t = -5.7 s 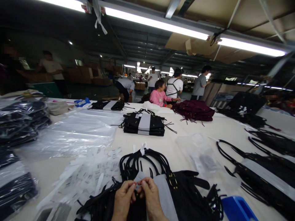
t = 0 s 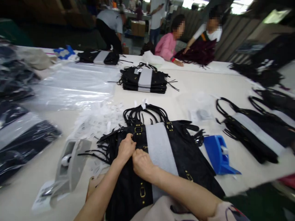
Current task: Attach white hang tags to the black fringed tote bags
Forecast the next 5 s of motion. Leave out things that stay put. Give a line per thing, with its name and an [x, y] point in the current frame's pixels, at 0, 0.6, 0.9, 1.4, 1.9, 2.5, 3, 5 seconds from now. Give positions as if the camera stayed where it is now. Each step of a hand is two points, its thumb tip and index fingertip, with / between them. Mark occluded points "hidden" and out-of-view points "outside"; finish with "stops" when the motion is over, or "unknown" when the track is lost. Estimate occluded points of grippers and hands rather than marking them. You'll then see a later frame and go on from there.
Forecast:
white barcode hang tag: hidden hidden [190, 135] [190, 135] [190, 134] [190, 134] [205, 131] hidden
left hand: [135, 142]/[134, 137] [134, 148]/[140, 138] [135, 148]/[140, 138] [136, 147]/[142, 137] [135, 147]/[140, 138] stops
right hand: [137, 162]/[134, 156] [201, 137]/[197, 136] [191, 140]/[191, 142] [196, 138]/[196, 138] [192, 137]/[193, 134] [192, 139]/[194, 140] [211, 130]/[211, 132] unknown

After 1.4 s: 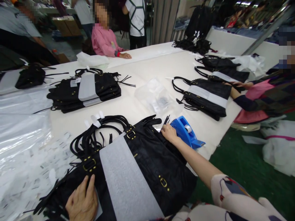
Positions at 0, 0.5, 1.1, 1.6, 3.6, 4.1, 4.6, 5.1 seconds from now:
white barcode hang tag: [158, 128] [158, 128] [158, 128] [167, 119] hidden hidden [117, 170] [121, 166]
right hand: [162, 130]/[163, 129] [159, 131]/[160, 127] [161, 132]/[162, 131] [170, 117]/[171, 118] unknown

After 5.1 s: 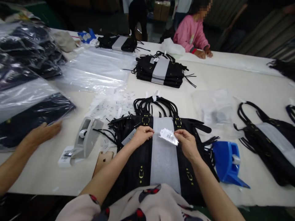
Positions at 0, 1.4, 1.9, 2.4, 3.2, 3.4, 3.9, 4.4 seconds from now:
white barcode hang tag: [169, 136] hidden hidden [146, 140] [167, 132] [167, 131] [165, 132] [165, 133]

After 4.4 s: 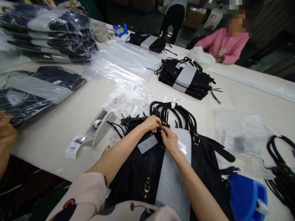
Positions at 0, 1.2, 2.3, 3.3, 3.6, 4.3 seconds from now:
gray hang tag: [147, 144] [147, 144] [147, 144] [147, 144] [147, 144] [153, 141]
white barcode hang tag: [182, 147] [165, 141] [163, 138] [163, 138] [163, 137] [158, 135]
left hand: [158, 126]/[162, 126] [152, 124]/[153, 124] [149, 126]/[150, 125] [154, 117]/[151, 118] [155, 118]/[153, 121] [156, 151]/[157, 142]
right hand: [163, 130]/[160, 127] [159, 123]/[158, 124] [165, 138]/[166, 138] [164, 138]/[164, 138] [164, 137]/[164, 138] [158, 138]/[160, 139]

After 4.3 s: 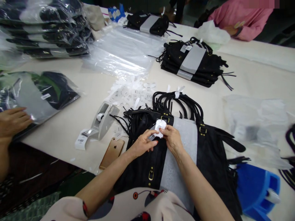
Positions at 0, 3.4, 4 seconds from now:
black fringed tote bag with paper band: [175, 161] [202, 53] [196, 61]
white barcode hang tag: [160, 127] [187, 46] [187, 46]
left hand: [158, 142]/[159, 134] [168, 58]/[164, 56] [162, 108]/[158, 111]

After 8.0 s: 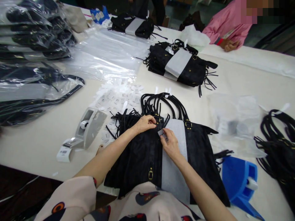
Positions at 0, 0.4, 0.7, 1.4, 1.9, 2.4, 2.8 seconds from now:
gray hang tag: [162, 134] [161, 134] [160, 133] [158, 136] [157, 136] [160, 133] [159, 128]
left hand: [156, 127]/[156, 124] [156, 124]/[156, 123] [156, 124]/[156, 124] [161, 127]/[164, 127] [160, 125]/[162, 126] [160, 124]/[162, 124] [156, 121]/[155, 118]
right hand: [161, 137]/[161, 129] [162, 132]/[161, 131] [163, 133]/[160, 132] [164, 128]/[164, 128] [163, 125]/[163, 125] [164, 125]/[164, 126] [168, 119]/[168, 121]

